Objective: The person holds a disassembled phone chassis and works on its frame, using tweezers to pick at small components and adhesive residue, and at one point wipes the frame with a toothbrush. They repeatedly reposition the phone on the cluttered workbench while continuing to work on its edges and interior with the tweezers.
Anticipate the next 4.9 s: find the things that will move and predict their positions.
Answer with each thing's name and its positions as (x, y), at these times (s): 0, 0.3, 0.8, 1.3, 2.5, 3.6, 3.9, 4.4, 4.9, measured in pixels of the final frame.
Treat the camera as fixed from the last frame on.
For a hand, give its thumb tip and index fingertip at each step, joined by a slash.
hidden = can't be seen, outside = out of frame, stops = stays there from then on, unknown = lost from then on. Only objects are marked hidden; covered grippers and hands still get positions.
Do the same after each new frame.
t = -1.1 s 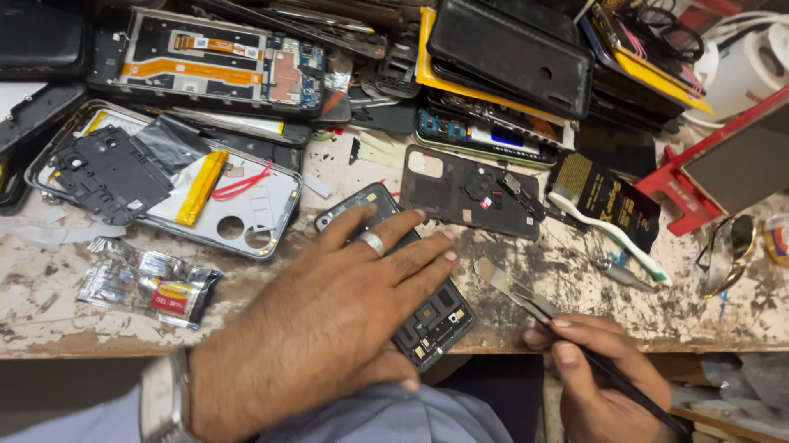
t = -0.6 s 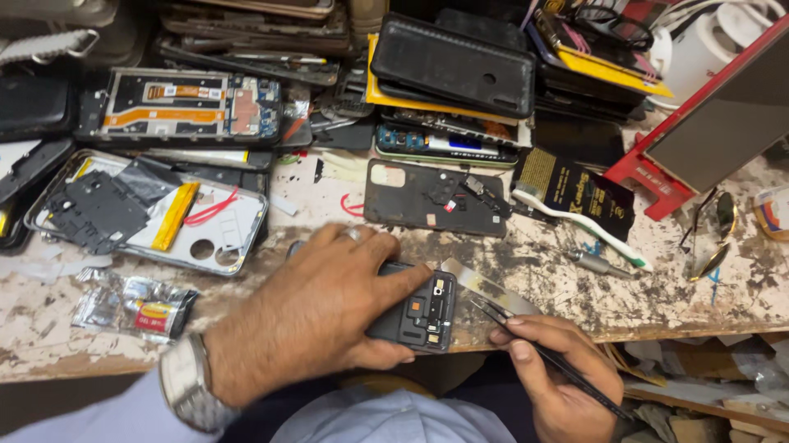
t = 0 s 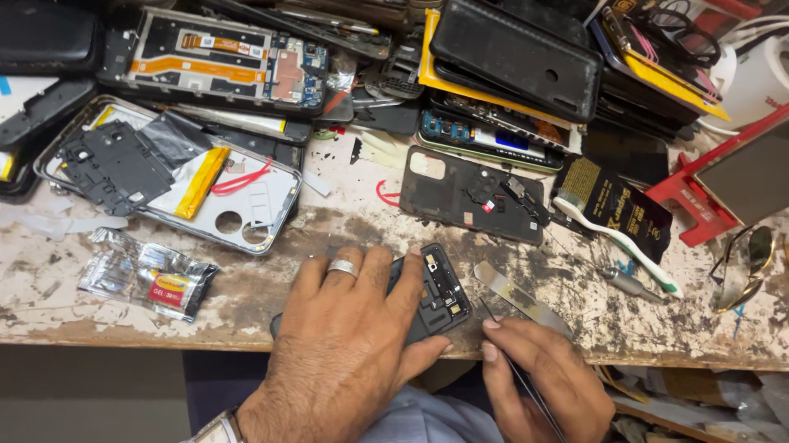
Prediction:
black tweezers: (520, 373) (524, 375) (510, 373) (500, 358) (501, 337) (497, 331) (496, 330) (496, 335) (500, 340)
left hand: (440, 348)/(412, 252) (444, 352)/(426, 268) (444, 356)/(427, 271) stops
right hand: (488, 342)/(495, 326) (492, 347)/(497, 332) (486, 343)/(486, 325) (477, 327)/(479, 307) (469, 303)/(471, 285) (460, 297)/(461, 276) (465, 297)/(465, 276) stops

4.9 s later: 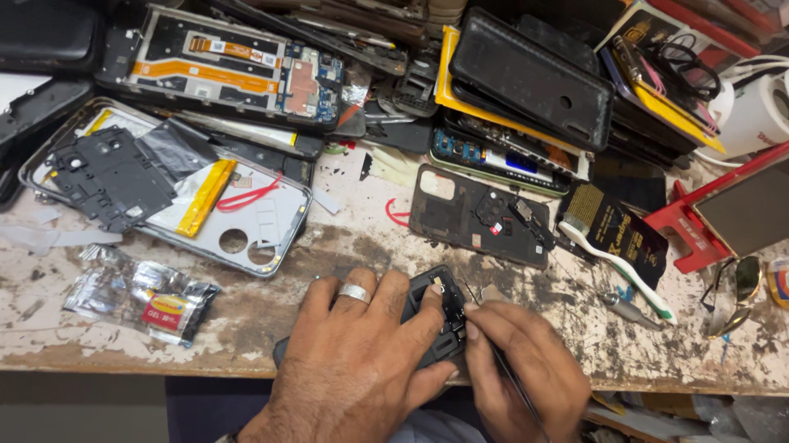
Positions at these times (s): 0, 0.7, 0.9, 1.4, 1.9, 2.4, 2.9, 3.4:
dark gray phone chassis: (372, 331) (377, 329) (377, 329) (376, 329) (376, 332) (376, 332) (368, 333) (386, 347)
black tweezers: (504, 365) (522, 407) (523, 411) (520, 410) (513, 406) (510, 407) (504, 373) (493, 344)
left hand: (441, 381)/(432, 297) (442, 373)/(424, 293) (443, 376)/(425, 296) (440, 376)/(422, 297) (440, 375)/(424, 296) (441, 374)/(424, 295) (426, 371)/(410, 281) (413, 344)/(382, 259)
right hand: (471, 322)/(473, 305) (494, 374)/(501, 365) (493, 375)/(499, 367) (495, 385)/(498, 375) (485, 380)/(489, 368) (481, 364)/(488, 353) (472, 336)/(479, 316) (451, 325)/(444, 301)

